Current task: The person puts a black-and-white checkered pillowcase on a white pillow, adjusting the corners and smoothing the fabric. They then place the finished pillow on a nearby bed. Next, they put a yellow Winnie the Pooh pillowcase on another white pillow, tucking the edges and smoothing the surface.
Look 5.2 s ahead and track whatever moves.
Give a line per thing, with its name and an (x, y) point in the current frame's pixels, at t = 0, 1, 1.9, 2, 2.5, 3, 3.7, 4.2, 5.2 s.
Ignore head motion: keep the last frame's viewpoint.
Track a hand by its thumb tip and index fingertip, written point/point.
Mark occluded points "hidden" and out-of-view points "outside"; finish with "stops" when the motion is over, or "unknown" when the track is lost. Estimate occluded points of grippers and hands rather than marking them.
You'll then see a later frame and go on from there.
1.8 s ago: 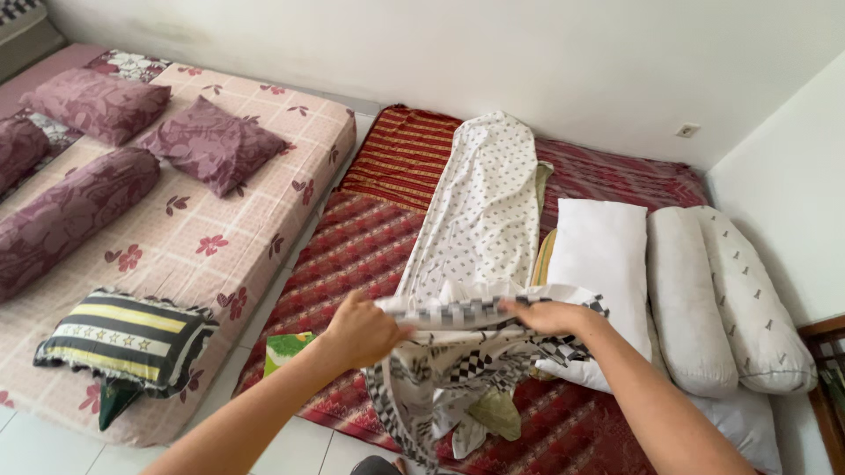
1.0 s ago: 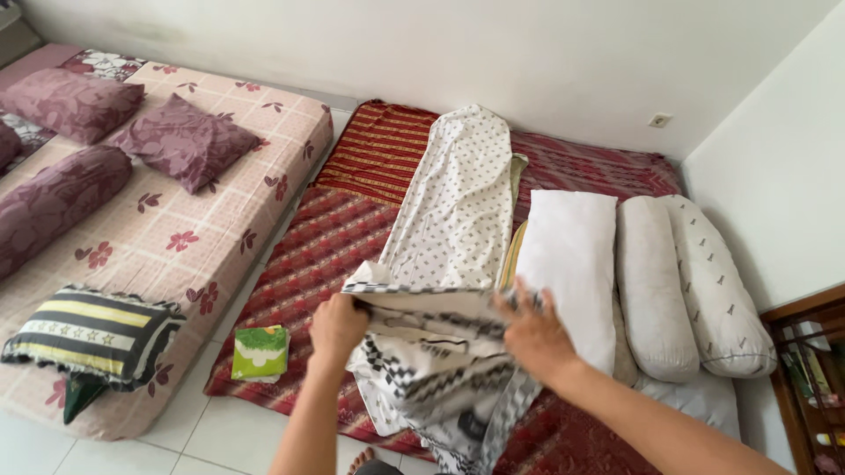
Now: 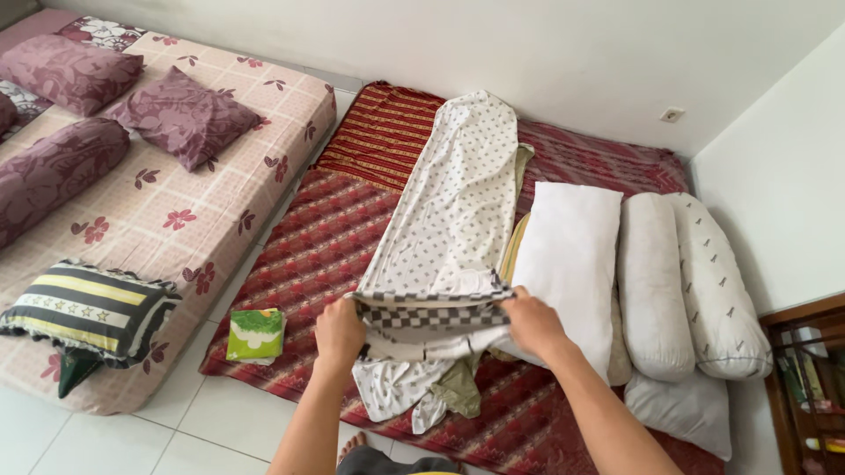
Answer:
black-and-white checkered pillowcase: (433, 323) (391, 303) (471, 298) (478, 312) (472, 388) (429, 263) (427, 244) (399, 283) (415, 283)
long white pillow: (570, 270) (570, 270) (570, 270) (570, 270) (570, 270) (570, 270) (570, 270) (570, 270) (550, 294)
left hand: (353, 316)/(352, 311) (340, 278)/(350, 260) (394, 297)/(388, 291) (392, 307)/(392, 305) (378, 400)/(397, 391) (361, 209)/(361, 178) (372, 269)/(382, 252) (367, 350)/(370, 343) (459, 391)/(462, 375)
right hand: (517, 326)/(496, 314) (464, 346)/(464, 343) (545, 278)/(548, 283) (553, 296)/(553, 295) (550, 387)/(518, 377) (502, 210)/(488, 187) (467, 269)/(473, 256) (430, 345)/(432, 337) (534, 343)/(535, 346)

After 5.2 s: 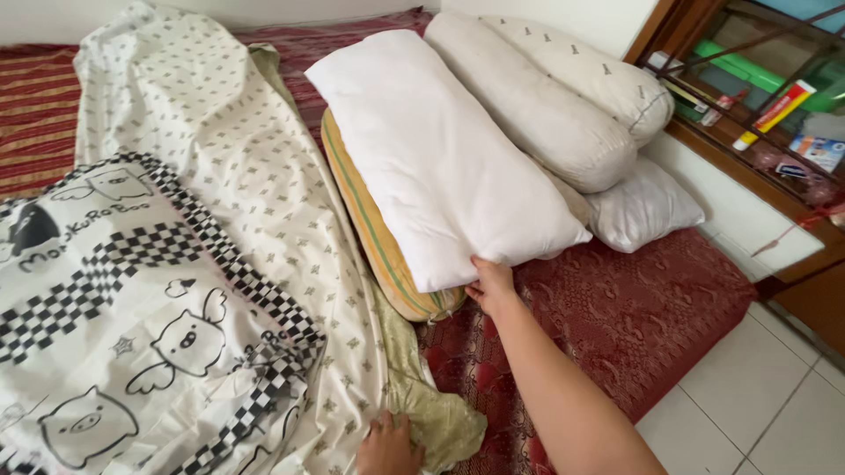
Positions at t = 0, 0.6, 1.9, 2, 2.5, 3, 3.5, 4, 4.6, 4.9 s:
black-and-white checkered pillowcase: (132, 317) (132, 317) (20, 411) (24, 396) (35, 402) (15, 452) outside outside outside outside
long white pillow: (436, 158) (421, 304) (398, 422) (381, 422) (372, 431) outside outside outside outside outside
left hand: (420, 449)/(402, 415) (315, 313)/(347, 314) outside outside outside outside outside outside outside outside
right hand: (471, 256)/(474, 262) (502, 337)/(512, 346) (359, 320)/(375, 278) (319, 325)/(337, 272) (311, 329)/(311, 310) outside outside outside outside outside

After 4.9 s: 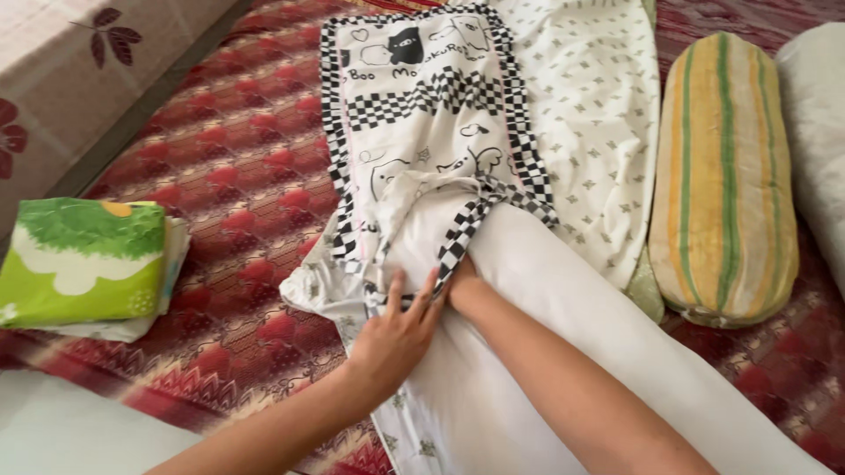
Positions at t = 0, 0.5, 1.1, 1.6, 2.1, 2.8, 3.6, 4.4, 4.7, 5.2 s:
black-and-white checkered pillowcase: (429, 145) (454, 124) (484, 125) (494, 155) (447, 152) (437, 160) (468, 134) (502, 176) (484, 165) (473, 163)
long white pillow: (561, 369) (533, 344) (544, 340) (552, 368) (539, 367) (581, 370) (531, 325) (566, 368) (574, 368) (557, 368)
left hand: (405, 331)/(444, 280) (486, 229)/(478, 194) (535, 202)/(532, 203) (583, 290)/(585, 281) (364, 284)/(364, 257) (438, 330)/(430, 332) (540, 198)/(535, 188) (456, 303)/(433, 258) (426, 280)/(420, 265) (465, 277)/(468, 273)
right hand: (413, 264)/(413, 236) (507, 243)/(529, 201) (516, 264)/(520, 235) (508, 270)/(509, 246) (431, 323)/(449, 292) (418, 257)/(423, 232) (545, 258)/(541, 225) (564, 289)/(586, 238) (554, 437)/(530, 349) (492, 287)/(490, 279)

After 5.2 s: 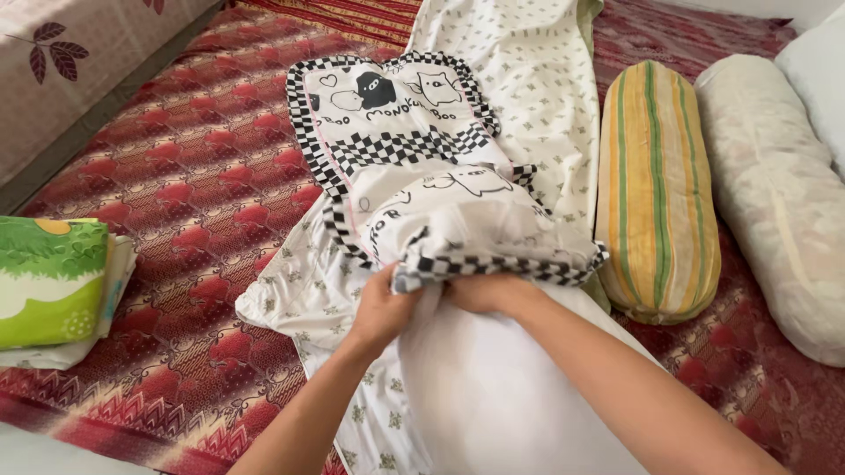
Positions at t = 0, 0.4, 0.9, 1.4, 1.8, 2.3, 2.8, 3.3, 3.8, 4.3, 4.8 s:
black-and-white checkered pillowcase: (422, 172) (451, 224) (439, 192) (455, 194) (493, 207) (508, 190) (498, 180) (507, 212) (506, 197) (507, 195) (505, 176)
long white pillow: (508, 363) (568, 392) (573, 365) (569, 332) (591, 377) (554, 329) (541, 327) (586, 384) (580, 347) (558, 334) (525, 320)
left hand: (419, 280)/(422, 276) (482, 375)/(461, 343) (545, 265)/(551, 218) (570, 213)/(574, 207) (686, 292)/(692, 284) (437, 302)/(415, 254) (469, 268)/(465, 275) (533, 364)/(525, 299) (621, 249)/(632, 226) (594, 241)/(594, 230) (588, 197)/(580, 191)
right hand: (446, 290)/(444, 283) (457, 277)/(455, 252) (569, 293)/(578, 263) (572, 282)/(572, 254) (548, 249)/(555, 218) (510, 320)/(531, 295) (501, 250)/(496, 228) (524, 323)/(522, 310) (607, 292)/(635, 266) (574, 307)/(575, 296) (546, 260)/(557, 242)

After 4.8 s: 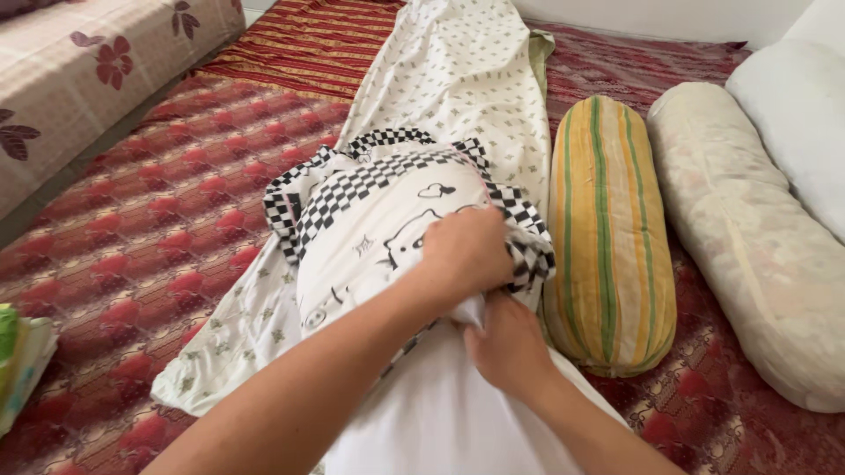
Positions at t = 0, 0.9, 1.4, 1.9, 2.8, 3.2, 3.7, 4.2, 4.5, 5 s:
black-and-white checkered pillowcase: (403, 237) (417, 265) (390, 256) (392, 298) (363, 184) (339, 178) (349, 196) (379, 203) (348, 191) (329, 87)
long white pillow: (442, 396) (478, 430) (466, 413) outside (416, 336) (422, 318) (417, 338) (365, 361) (366, 333) (426, 280)
left hand: (492, 256)/(487, 249) (352, 394)/(328, 359) (386, 363)/(395, 341) outside/(385, 425) (301, 223)/(273, 209) (417, 255)/(404, 220) (456, 234)/(457, 236) (516, 320)/(500, 318) (314, 305)/(264, 253) (394, 255)/(412, 245)
right hand: (465, 324)/(478, 302) (430, 448)/(454, 405) (373, 335)/(390, 307) outside (430, 166)/(442, 152) (461, 270)/(471, 265) (437, 292)/(432, 275) (449, 301)/(455, 304) (423, 272)/(426, 263) (333, 199)/(332, 144)

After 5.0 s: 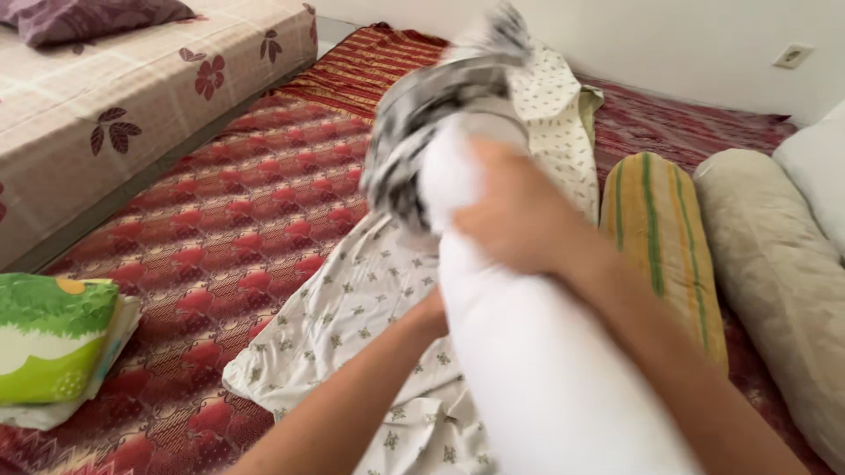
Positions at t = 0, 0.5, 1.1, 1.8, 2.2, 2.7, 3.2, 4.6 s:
black-and-white checkered pillowcase: (442, 125) (466, 202) (481, 200) (462, 228) (485, 240) (500, 224) (531, 216) (460, 214)
long white pillow: (522, 303) (486, 327) (494, 328) (482, 366) (530, 391) (527, 369) (531, 361) (501, 345)
left hand: (481, 278)/(494, 271) (369, 310)/(361, 294) (411, 251)/(431, 222) (423, 343)/(413, 317) (449, 374)/(449, 366) (551, 300)/(558, 285) (645, 332)/(655, 318) (423, 284)/(423, 287)
right hand: (466, 224)/(463, 177) (437, 331)/(445, 286) (444, 318)/(459, 277) (472, 340)/(487, 308) (469, 336)/(483, 310) (580, 346)/(604, 337) (631, 335)/(620, 331) (436, 311)/(447, 284)

